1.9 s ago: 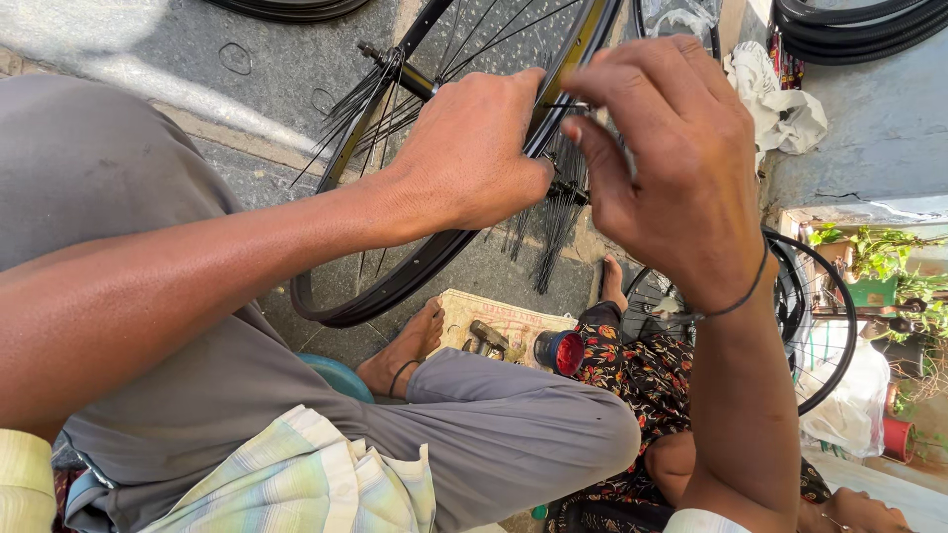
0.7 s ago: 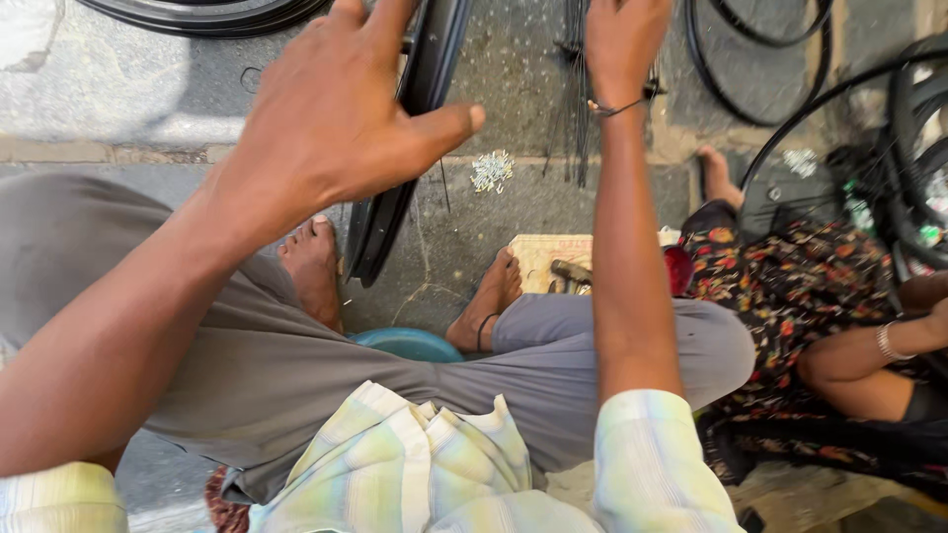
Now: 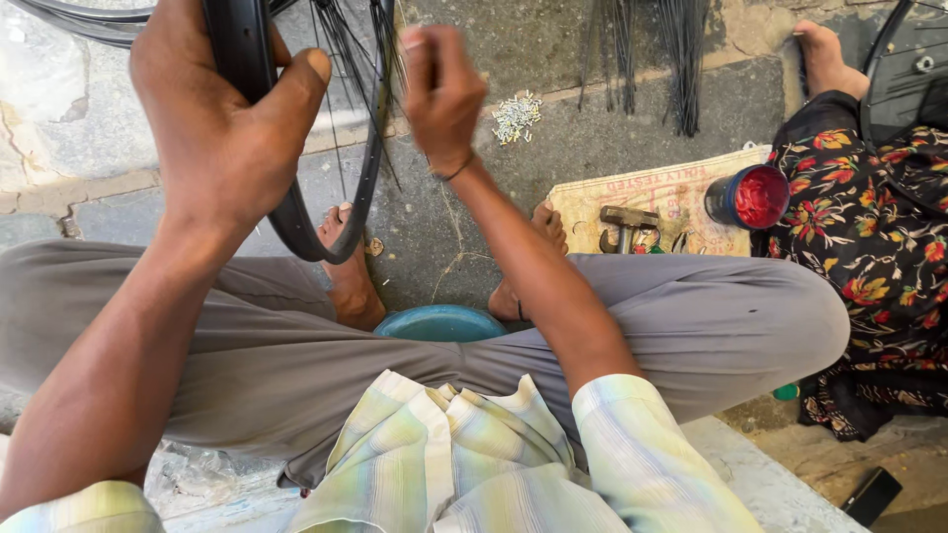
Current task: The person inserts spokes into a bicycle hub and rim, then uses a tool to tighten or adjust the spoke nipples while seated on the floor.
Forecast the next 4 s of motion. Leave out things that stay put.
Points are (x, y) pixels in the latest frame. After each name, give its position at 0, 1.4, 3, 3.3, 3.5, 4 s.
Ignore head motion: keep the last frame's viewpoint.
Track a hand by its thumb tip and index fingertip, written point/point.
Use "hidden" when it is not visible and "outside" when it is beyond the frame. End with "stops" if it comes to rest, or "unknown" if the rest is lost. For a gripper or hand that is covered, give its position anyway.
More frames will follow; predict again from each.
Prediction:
black bicycle wheel rim with hub and spokes: (304, 67) (315, 66) (307, 54) (316, 90) (310, 83) (265, 2)
left hand: (298, 68)/(258, 47) (315, 58)/(261, 44) (320, 68)/(248, 28) (292, 76)/(258, 66) (285, 78)/(257, 66) (325, 68)/(253, 7)
right hand: (419, 51)/(420, 52) (318, 86)/(322, 72) (331, 112)/(342, 112) (608, 52)/(610, 58) (547, 131)/(551, 121) (515, 151)/(526, 150)

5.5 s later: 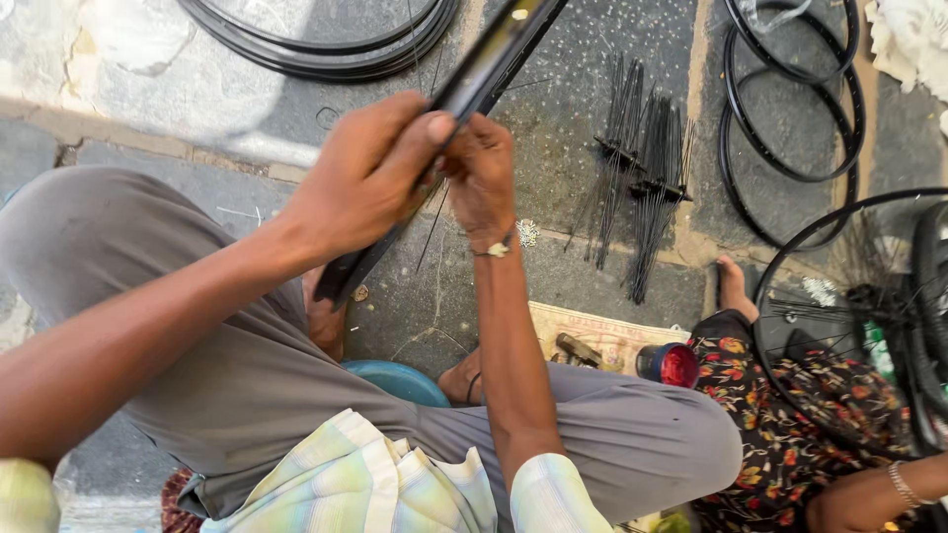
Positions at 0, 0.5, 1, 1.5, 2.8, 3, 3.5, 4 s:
black bicycle wheel rim with hub and spokes: (452, 111) (484, 134) (460, 122) (512, 133) (501, 141) (486, 150) (497, 136) (489, 115)
left hand: (448, 122)/(446, 146) (386, 178)/(390, 148) (379, 166)/(380, 136) (422, 136)/(420, 99) (410, 140)/(414, 88) (392, 150)/(401, 88) (386, 122)/(394, 139) (364, 163)/(357, 193)
right hand: (464, 122)/(441, 126) (416, 136)/(397, 163) (423, 132)/(402, 156) (401, 134)/(359, 117) (404, 164)/(385, 108) (406, 140)/(390, 148) (412, 139)/(391, 149) (550, 104)/(569, 83)

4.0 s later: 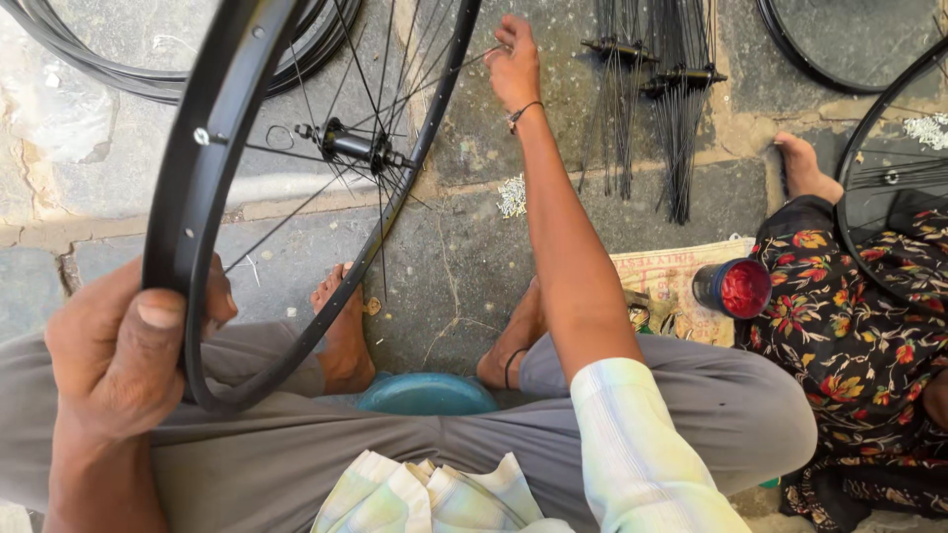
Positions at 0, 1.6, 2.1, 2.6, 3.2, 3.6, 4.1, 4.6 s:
black bicycle wheel rim with hub and spokes: (333, 148) (324, 174) (291, 207) (272, 208) (312, 225) (330, 208) (339, 194) (338, 190)
left hand: (155, 301)/(214, 302) (220, 300)/(265, 305) (238, 284)/(271, 307) (243, 270)/(267, 285) (177, 258)/(259, 242) (203, 235)/(228, 168) (200, 231)/(199, 138) (212, 226)/(184, 122)

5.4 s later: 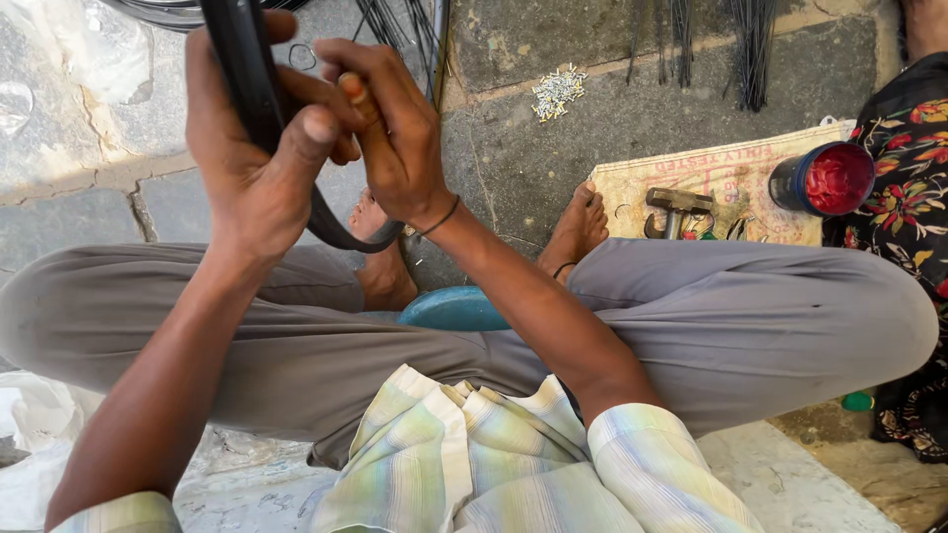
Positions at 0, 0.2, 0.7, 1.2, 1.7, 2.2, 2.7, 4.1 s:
black bicycle wheel rim with hub and spokes: (326, 52) (329, 36) (304, 11) (294, 57) (300, 61) (236, 42) (216, 96) (324, 29)
left hand: (324, 127)/(279, 61) (358, 94)/(295, 45) (335, 67)/(275, 44) (315, 99)/(237, 27) (324, 107)/(258, 60) (353, 87)/(283, 46) (338, 103)/(259, 65) (179, 90)/(179, 3)
right hand: (363, 84)/(349, 72) (390, 42)/(393, 18) (394, 28)/(405, 38) (418, 19)/(412, 19) (572, 130)/(578, 117) (543, 33)/(539, 39) (204, 71)/outside (270, 66)/(241, 89)

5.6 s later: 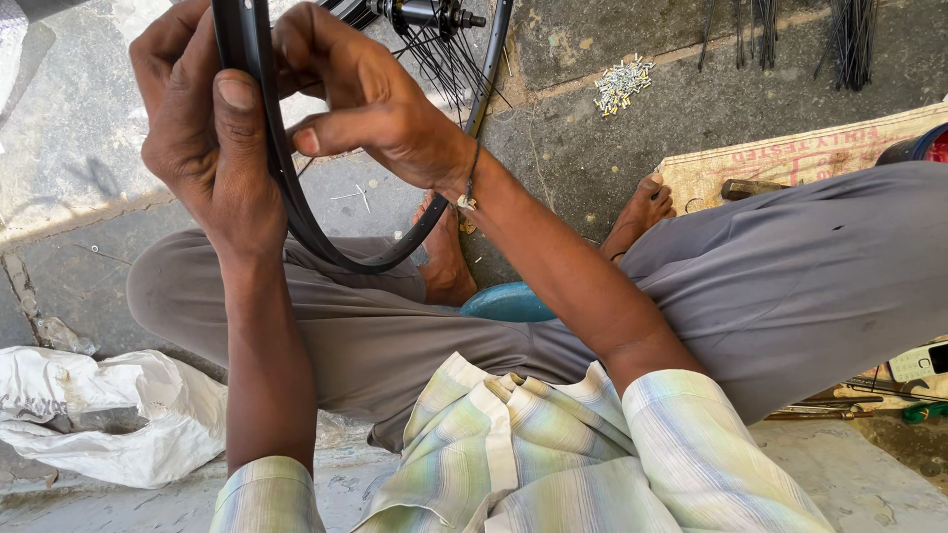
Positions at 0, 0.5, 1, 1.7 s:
black bicycle wheel rim with hub and spokes: (370, 59) (374, 56) (366, 65) (352, 34)
left hand: (241, 93)/(234, 14) (249, 72)/outside (384, 164)/(352, 111) (365, 116)/(309, 115)
right hand: (297, 119)/(271, 84) (299, 67)/(274, 89) (645, 43)/(648, 46) (601, 119)/(609, 118)

